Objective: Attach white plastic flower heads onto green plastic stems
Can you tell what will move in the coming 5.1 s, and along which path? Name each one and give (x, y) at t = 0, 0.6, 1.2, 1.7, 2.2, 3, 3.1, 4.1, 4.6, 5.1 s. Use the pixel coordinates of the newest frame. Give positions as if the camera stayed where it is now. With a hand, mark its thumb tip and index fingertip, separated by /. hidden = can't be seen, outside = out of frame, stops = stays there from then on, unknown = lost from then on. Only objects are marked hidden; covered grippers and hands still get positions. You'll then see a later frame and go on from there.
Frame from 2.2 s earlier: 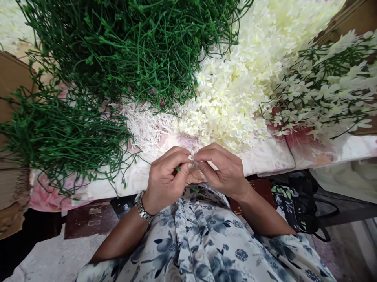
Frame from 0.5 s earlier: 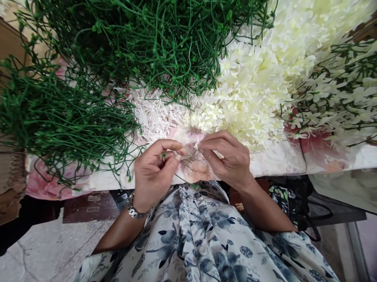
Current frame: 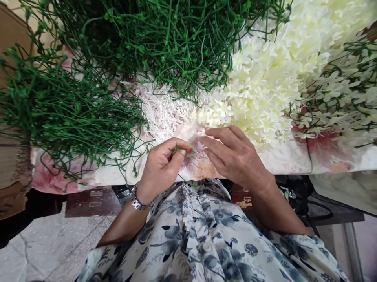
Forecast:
green plastic stem: (177, 150) (179, 149) (237, 154) (229, 154) (222, 163) (213, 164) (212, 164) (214, 160) (206, 158) (214, 161)
white plastic flower head: (189, 152) (190, 152) (247, 154) (242, 158) (236, 160) (229, 160) (229, 160) (230, 160) (224, 158) (226, 161)
left hand: (184, 152)/(192, 150) (183, 152)/(191, 148) (236, 155)/(245, 150) (236, 156)/(237, 160) (231, 163)/(236, 167) (226, 163)/(228, 164) (226, 163)/(227, 163) (224, 161)/(230, 161) (218, 159)/(222, 156) (225, 161)/(231, 161)
right hand: (210, 151)/(200, 141) (202, 165)/(198, 165) (261, 161)/(256, 159) (254, 164)/(246, 162) (244, 165)/(238, 163) (238, 165)/(233, 163) (237, 165)/(233, 164) (236, 164)/(233, 163) (227, 167)/(229, 162) (232, 164)/(230, 166)

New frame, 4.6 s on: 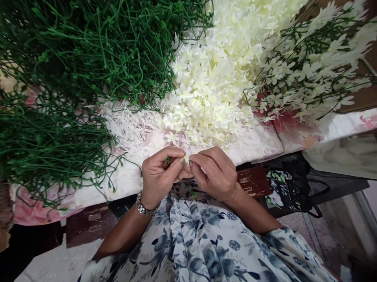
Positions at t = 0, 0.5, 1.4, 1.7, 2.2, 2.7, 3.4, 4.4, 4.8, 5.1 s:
green plastic stem: (170, 161) (178, 162) (178, 159) (181, 162) (181, 160) (180, 161) (180, 161) (182, 162) stops
left hand: (182, 159)/(184, 156) (188, 160)/(193, 159) (183, 159)/(183, 157) (182, 161)/(185, 160) (179, 161)/(184, 160) (178, 161)/(183, 160) (178, 160)/(183, 161) (177, 159)/(185, 162) (182, 165)/(187, 169) (182, 163)/(186, 169)
right hand: (193, 165)/(190, 160) (196, 162)/(192, 163) (199, 159)/(194, 163) (196, 163)/(193, 164) (194, 161)/(192, 163) (192, 160)/(188, 162) (192, 160)/(187, 161) (192, 159)/(188, 161) (198, 163)/(192, 165) (196, 162)/(191, 165)

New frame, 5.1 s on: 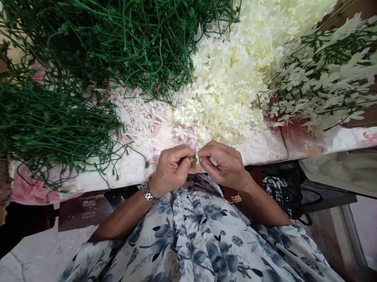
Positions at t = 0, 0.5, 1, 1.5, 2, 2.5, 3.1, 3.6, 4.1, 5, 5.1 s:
green plastic stem: (191, 158) (192, 160) (180, 168) (171, 166) (162, 156) (156, 154) (171, 163) (175, 161) (178, 160) (181, 164) (182, 164)
white plastic flower head: (197, 156) (195, 156) (177, 150) (148, 169) (143, 159) (139, 157) (153, 173) (163, 173) (167, 166) (175, 171) (176, 171)
white plastic flower head: (180, 132) (180, 132) (180, 132) (180, 132) (180, 132) (188, 141) (183, 159) (183, 158) (187, 156) (188, 159) (188, 160)
left hand: (190, 157)/(194, 164) (189, 157)/(192, 164) (177, 157)/(174, 152) (179, 168)/(177, 165) (165, 155)/(166, 155) (162, 154)/(161, 154) (171, 162)/(176, 162) (177, 164)/(178, 165) (174, 162)/(179, 159) (181, 164)/(184, 164) (182, 165)/(185, 164)
right hand: (204, 158)/(199, 160) (201, 158)/(196, 160) (205, 177)/(200, 165) (192, 171)/(185, 169) (187, 142)/(178, 135) (188, 142)/(184, 145) (190, 164)/(187, 166) (187, 164)/(183, 163) (189, 161)/(185, 162) (191, 162)/(189, 163) (191, 162)/(189, 163)

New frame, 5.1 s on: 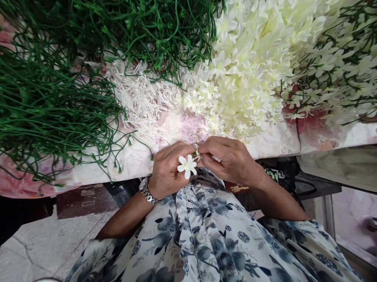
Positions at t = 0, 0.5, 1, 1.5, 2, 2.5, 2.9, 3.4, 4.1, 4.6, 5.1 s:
green plastic stem: (194, 157) (194, 157) (194, 157) (187, 151) (192, 153) (190, 153) (188, 152) (187, 151) (189, 151) (192, 151) (192, 152)
white plastic flower head: (187, 165) (188, 164) (192, 166) (171, 148) (180, 152) (181, 157) (177, 154) (178, 152) (179, 149) (183, 152) (184, 153)
left hand: (194, 158)/(197, 157) (191, 156)/(196, 156) (189, 160)/(196, 157) (191, 151)/(191, 153) (195, 156)/(197, 155) (191, 154)/(196, 155) (188, 152)/(192, 157) (187, 152)/(191, 157) (188, 153)/(194, 152) stops
right hand: (203, 155)/(200, 156) (201, 154)/(198, 155) (202, 152)/(198, 155) (208, 157)/(202, 151) (208, 157)/(203, 156) (207, 152)/(201, 153) (202, 150)/(196, 153) (200, 149)/(196, 152) (203, 147)/(201, 150) stops

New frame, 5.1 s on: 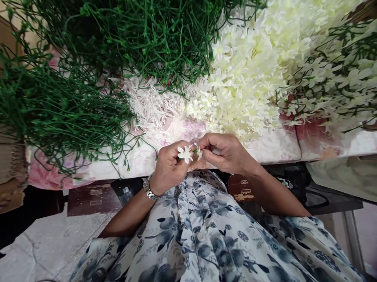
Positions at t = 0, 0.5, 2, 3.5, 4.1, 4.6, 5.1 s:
white plastic flower head: (186, 154) (188, 154) (175, 163) hidden hidden hidden hidden
left hand: (192, 153)/(194, 157) (187, 157)/(194, 160) (191, 155)/(195, 154) (200, 158)/(204, 124) (188, 153)/(193, 142) (154, 148)/(160, 140) (127, 154)/(134, 149)
right hand: (204, 151)/(202, 153) (204, 151)/(200, 154) (207, 158)/(201, 156) (345, 111)/(330, 117) outside (318, 123)/(317, 109) (162, 154)/(167, 154)

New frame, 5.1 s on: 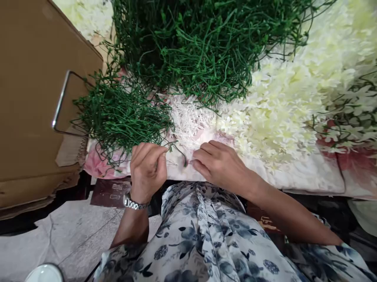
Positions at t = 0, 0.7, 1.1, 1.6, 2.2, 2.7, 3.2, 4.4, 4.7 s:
white plastic flower head: hidden hidden hidden hidden hidden hidden (243, 153) (205, 167) (205, 164)
pile of white plastic stamens: (190, 121) (190, 121) (189, 116) (183, 114) (195, 127) stops
left hand: (164, 156)/(170, 153) (164, 151)/(170, 149) (173, 145)/(179, 132) (168, 130)/(173, 117) (177, 142)/(184, 130) (205, 166)/(215, 160) (229, 163)/(240, 144) (206, 167)/(206, 161) (207, 165)/(205, 157)
right hand: (194, 161)/(196, 161) (195, 145)/(196, 141) (203, 143)/(198, 144) (188, 128)/(183, 123) (237, 155)/(229, 148) (248, 150)/(246, 155) (251, 156)/(248, 154) (219, 151)/(215, 152) (229, 156)/(221, 154)

